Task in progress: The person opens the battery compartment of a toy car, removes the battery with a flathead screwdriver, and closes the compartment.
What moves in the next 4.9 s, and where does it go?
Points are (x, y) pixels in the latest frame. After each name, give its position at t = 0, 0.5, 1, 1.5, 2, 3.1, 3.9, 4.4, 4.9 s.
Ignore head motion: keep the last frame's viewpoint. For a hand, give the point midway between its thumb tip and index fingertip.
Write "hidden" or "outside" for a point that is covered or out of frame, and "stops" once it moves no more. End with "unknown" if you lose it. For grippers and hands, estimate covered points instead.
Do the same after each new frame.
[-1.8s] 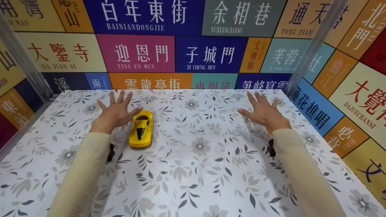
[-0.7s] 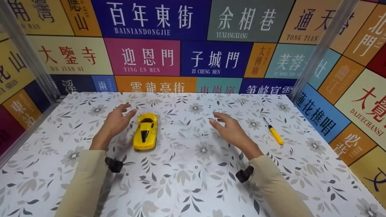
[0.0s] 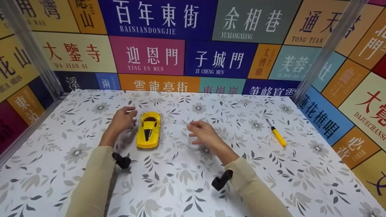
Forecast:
yellow toy car: (149, 130) (149, 130) (149, 130) (149, 130) (151, 131) (164, 133) (179, 135) (190, 130) (199, 132)
left hand: (140, 106) (144, 109) (146, 110) (149, 111) (150, 111) (157, 115) (169, 116) (175, 115) (181, 123)
right hand: (193, 121) (177, 128) (169, 130) (163, 134) (163, 135) (179, 136) (199, 137) (216, 131) (228, 124)

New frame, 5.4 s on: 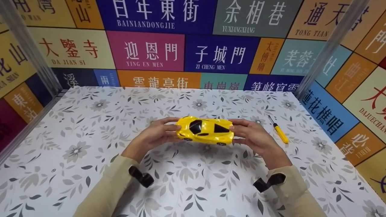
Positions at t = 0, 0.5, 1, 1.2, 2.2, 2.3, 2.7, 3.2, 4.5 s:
yellow toy car: (204, 131) (207, 132) (206, 132) (206, 130) (205, 127) (205, 127) (208, 123) (208, 120) (208, 128)

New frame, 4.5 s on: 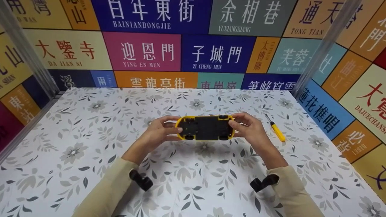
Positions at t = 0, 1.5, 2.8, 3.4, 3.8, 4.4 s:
yellow toy car: (205, 128) (200, 138) (197, 151) (202, 135) (204, 128) (201, 129)
black battery cover: (207, 128) (202, 138) (198, 151) (203, 136) (205, 129) (202, 129)
left hand: (186, 122) (182, 117) (185, 120) (185, 112) (193, 116) (195, 121)
right hand: (233, 117) (220, 132) (209, 145) (216, 132) (217, 127) (214, 127)

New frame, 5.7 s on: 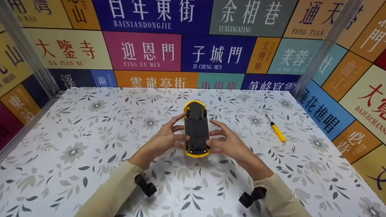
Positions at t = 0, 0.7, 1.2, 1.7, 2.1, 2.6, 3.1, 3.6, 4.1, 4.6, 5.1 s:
yellow toy car: (197, 129) (195, 128) (193, 129) (193, 133) (192, 134) stops
black battery cover: (197, 129) (195, 129) (193, 129) (193, 132) (192, 133) (193, 134) (192, 134) (192, 133) (192, 133) (193, 129) (200, 121)
left hand: (191, 122) (190, 122) (188, 123) (188, 126) (188, 128) stops
right hand: (213, 128) (205, 124) (200, 122) (201, 127) (201, 128) (201, 129) (201, 128) (203, 127) (203, 126) (205, 123) (212, 116)

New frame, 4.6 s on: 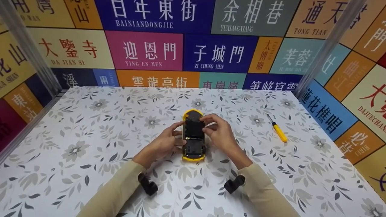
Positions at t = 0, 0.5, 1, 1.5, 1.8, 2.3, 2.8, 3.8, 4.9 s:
black battery cover: (194, 128) (201, 121) (210, 118) (220, 116) (224, 119) (227, 123) (230, 124) stops
right hand: (206, 122) (213, 115) (220, 112) (231, 110) (235, 112) (238, 115) (240, 117) (240, 122) (233, 115)

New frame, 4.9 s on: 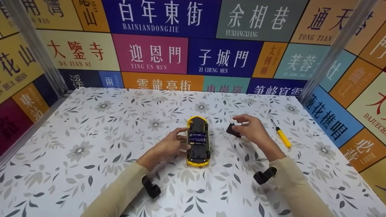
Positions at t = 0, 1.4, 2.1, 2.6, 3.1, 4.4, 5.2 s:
yellow-handled screwdriver: (281, 134) (281, 134) (280, 133) (281, 134) hidden (255, 114) (235, 118)
right hand: (237, 119) (292, 126) (287, 133) (287, 135) unknown

